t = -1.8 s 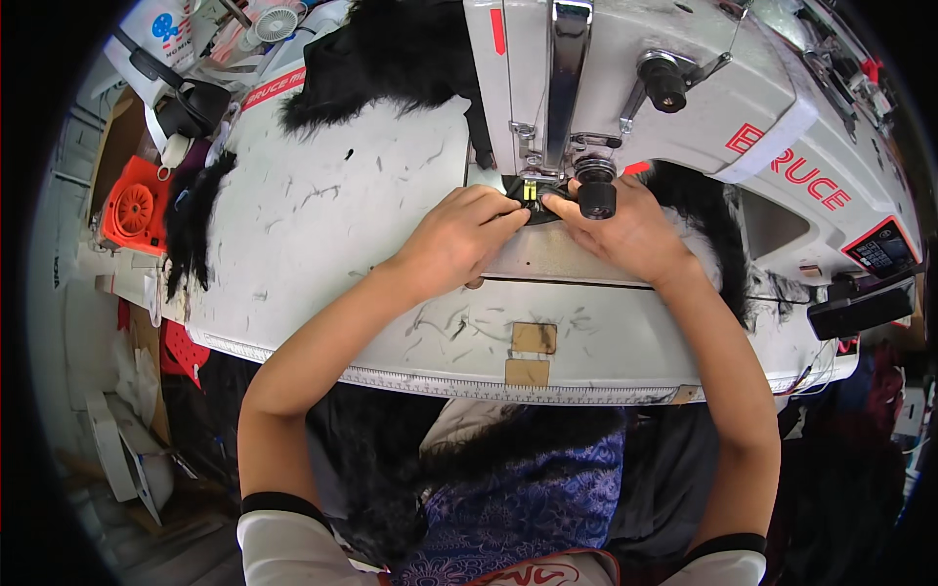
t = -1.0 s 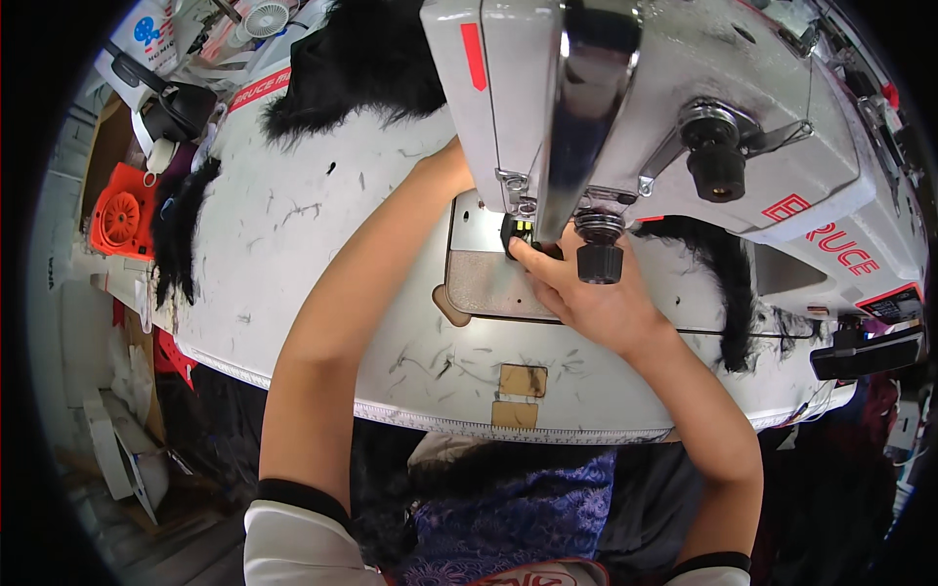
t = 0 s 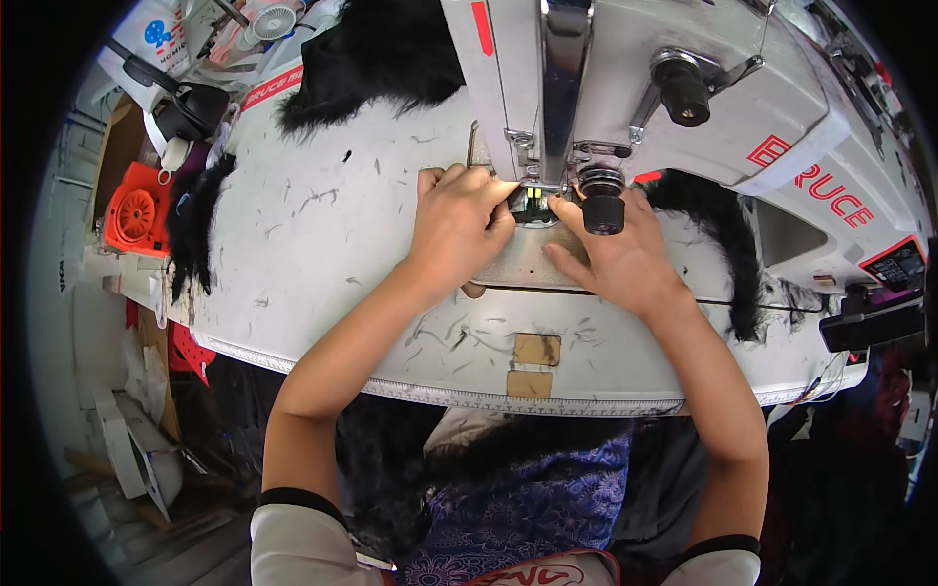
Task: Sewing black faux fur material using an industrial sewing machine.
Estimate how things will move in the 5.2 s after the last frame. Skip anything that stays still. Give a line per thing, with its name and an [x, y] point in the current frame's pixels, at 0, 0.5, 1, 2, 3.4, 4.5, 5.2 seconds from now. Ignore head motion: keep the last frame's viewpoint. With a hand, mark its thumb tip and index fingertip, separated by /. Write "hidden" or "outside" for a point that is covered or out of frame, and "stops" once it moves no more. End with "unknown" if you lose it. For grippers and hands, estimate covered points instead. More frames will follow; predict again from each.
black faux fur strip: [727, 220] [727, 220] [727, 220] [693, 187] [714, 242] [468, 149] [450, 202]
left hand: [500, 208]/[504, 205] [506, 204]/[499, 203] [484, 230]/[499, 216] [487, 202]/[492, 191] unknown
right hand: [556, 249]/[557, 200] [556, 244]/[561, 196] [559, 253]/[550, 216] [710, 205]/[707, 177] [703, 158]/[708, 140] [626, 188]/[626, 169] [619, 220]/[615, 202]

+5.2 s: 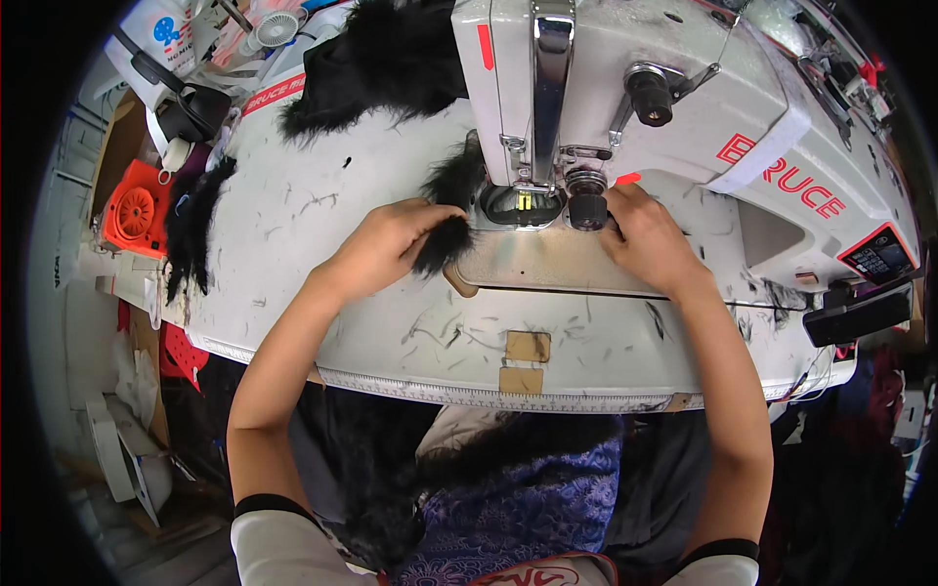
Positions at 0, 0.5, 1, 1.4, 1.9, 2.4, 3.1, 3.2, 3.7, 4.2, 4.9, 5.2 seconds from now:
black faux fur strip: [450, 205] [519, 244] [523, 245] [524, 250] [534, 239] [529, 242] [487, 187] [487, 187] [485, 170] [483, 161] stops
left hand: [423, 238]/[462, 215] [485, 257]/[510, 230] [501, 248]/[520, 230] [515, 248]/[525, 234] [510, 247]/[520, 235] [512, 236]/[521, 226] [494, 266]/[524, 234] [490, 272]/[527, 234] [495, 244]/[521, 215] [495, 235]/[520, 208] [494, 233]/[520, 206] [495, 226]/[518, 204]
right hand: [607, 226]/[603, 209] [582, 250]/[564, 237] [554, 249]/[549, 227] [553, 248]/[543, 225] [563, 249]/[551, 227] [557, 239]/[547, 222] [566, 249]/[544, 230] [568, 248]/[545, 228] [573, 242]/[541, 217] [573, 234]/[544, 209] [578, 237]/[549, 206] [575, 236]/[548, 202]

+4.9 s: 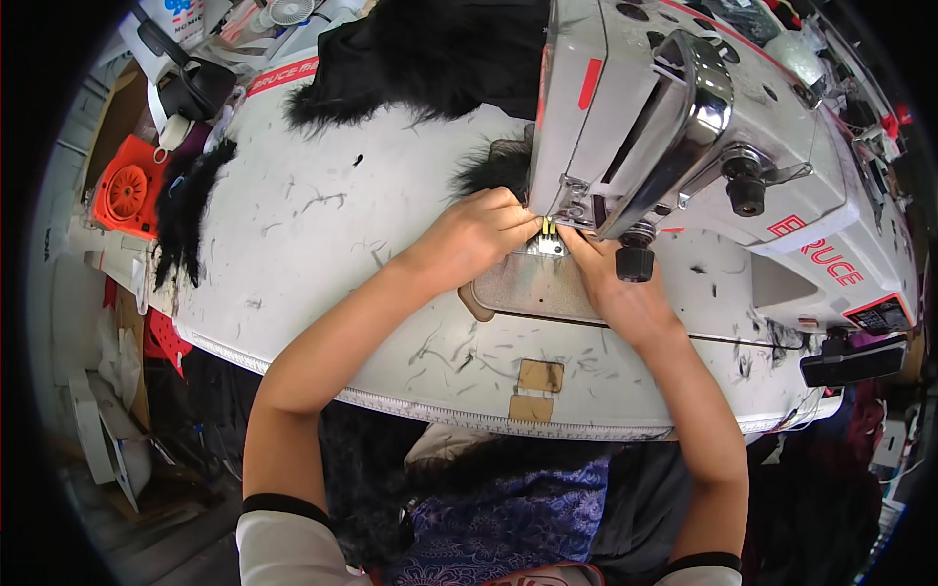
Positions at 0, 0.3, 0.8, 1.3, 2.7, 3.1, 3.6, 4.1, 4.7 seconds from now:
black faux fur strip: [501, 171] [500, 168] [529, 256] [546, 272] [534, 244] [537, 248] [532, 245] [557, 269] [533, 267]
left hand: [506, 250]/[536, 225] [508, 242]/[534, 222] [489, 251]/[516, 239] [513, 270]/[527, 261] [503, 238]/[522, 228] [505, 240]/[530, 222] [509, 232]/[530, 221] [518, 280]/[518, 271] [513, 242]/[525, 231]
right hand: [590, 260]/[565, 226] [587, 260]/[564, 223] [584, 258]/[571, 235] [583, 275]/[565, 251] [593, 246]/[560, 233] [587, 245]/[560, 233] [588, 239]/[572, 232] [601, 254]/[605, 253] [584, 264]/[559, 248]

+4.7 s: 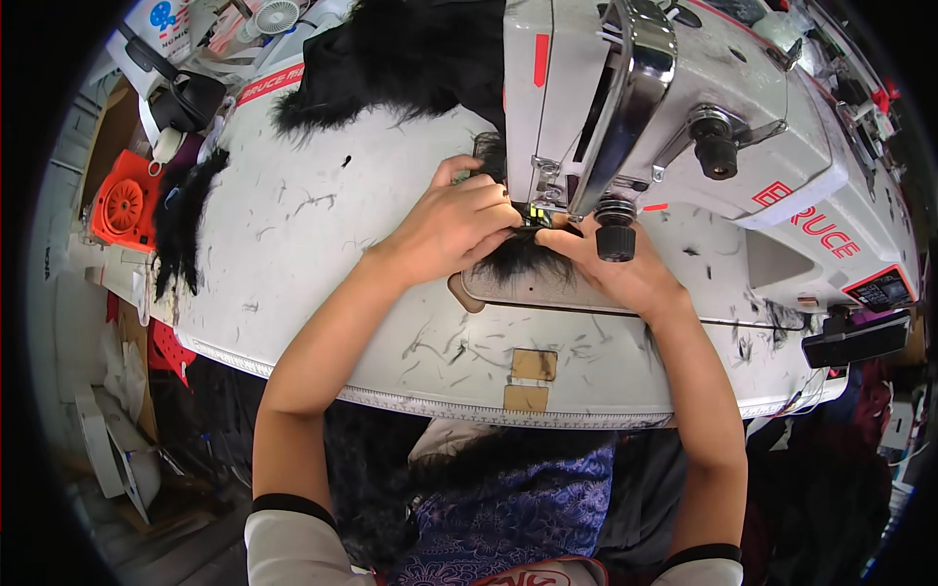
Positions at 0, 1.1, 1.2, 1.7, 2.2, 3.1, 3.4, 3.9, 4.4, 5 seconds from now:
black faux fur strip: [522, 258] [527, 259] [527, 260] [527, 262] [535, 245] [533, 235] [532, 233] [539, 246] stops
left hand: [500, 234]/[512, 222] [494, 245]/[503, 246] [491, 252]/[501, 252] [501, 248]/[509, 245] [499, 245]/[523, 231] [497, 234]/[523, 211] [494, 229]/[525, 212] [494, 256]/[509, 244] [505, 246]/[520, 227] [495, 255]/[509, 247]
right hand: [574, 253]/[548, 238] [584, 247]/[561, 230] [585, 247]/[561, 229] [570, 260]/[544, 235] [558, 239]/[565, 235] [584, 234]/[549, 215] [590, 233]/[553, 212] [591, 232]/[597, 234] [558, 253]/[551, 232] [564, 252]/[551, 233]

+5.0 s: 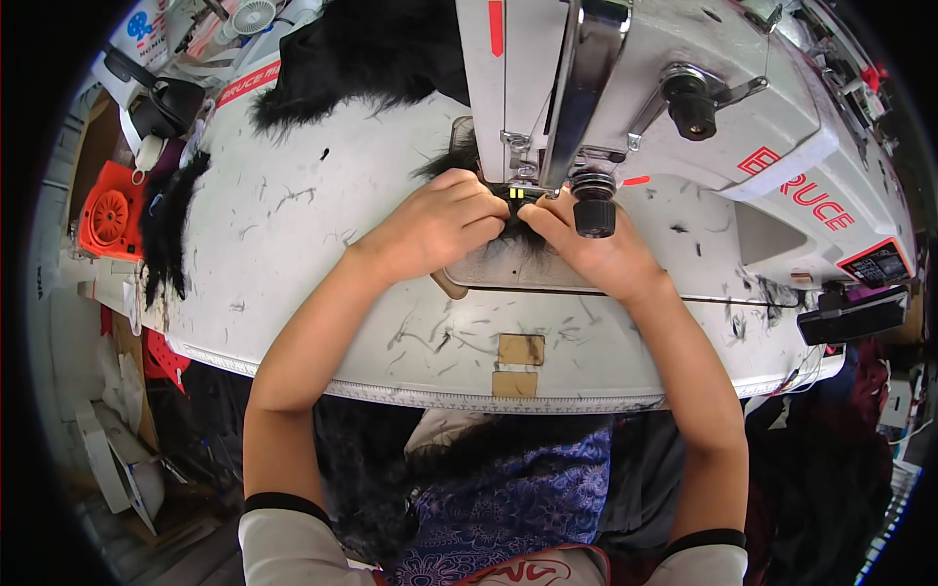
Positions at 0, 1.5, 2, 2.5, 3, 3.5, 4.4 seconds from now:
black faux fur strip: [517, 231] [520, 212] [530, 215] [533, 217] [504, 198] [514, 244] [520, 235]
left hand: [479, 239]/[493, 230] [481, 205]/[504, 197] [480, 209]/[499, 198] [478, 215]/[499, 201] [469, 186]/[482, 176] [495, 237]/[511, 213] [487, 226]/[496, 219]
right hand: [549, 233]/[536, 214] [565, 209]/[533, 197] [567, 211]/[531, 194] [560, 214]/[533, 201] [565, 207]/[543, 194] [549, 247]/[532, 222] [559, 231]/[545, 219]

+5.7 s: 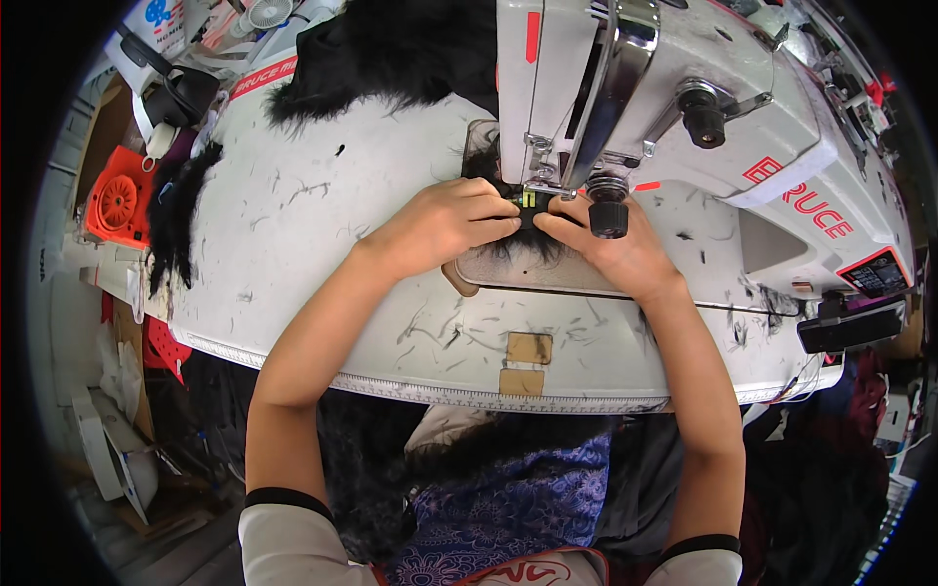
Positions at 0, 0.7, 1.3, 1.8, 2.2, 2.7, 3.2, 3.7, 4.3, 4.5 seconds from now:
black faux fur strip: [528, 239] [526, 217] [526, 216] [518, 211] [538, 251] [533, 244] [529, 233] [529, 219] stops
left hand: [485, 239]/[512, 223] [481, 214]/[521, 199] [481, 211]/[517, 198] [486, 204]/[492, 190] [498, 241]/[512, 229] [497, 241]/[510, 238] [497, 225]/[511, 217] [490, 220]/[497, 215] [492, 213]/[501, 205] [491, 211]/[509, 202]
right hand: [572, 235]/[549, 219] [581, 217]/[544, 202] [579, 211]/[554, 199] [579, 219]/[583, 224] [575, 246]/[550, 218] [565, 248]/[548, 214] [560, 230]/[548, 208] [550, 213]/[553, 203] [571, 216]/[542, 197] [573, 217]/[546, 198]

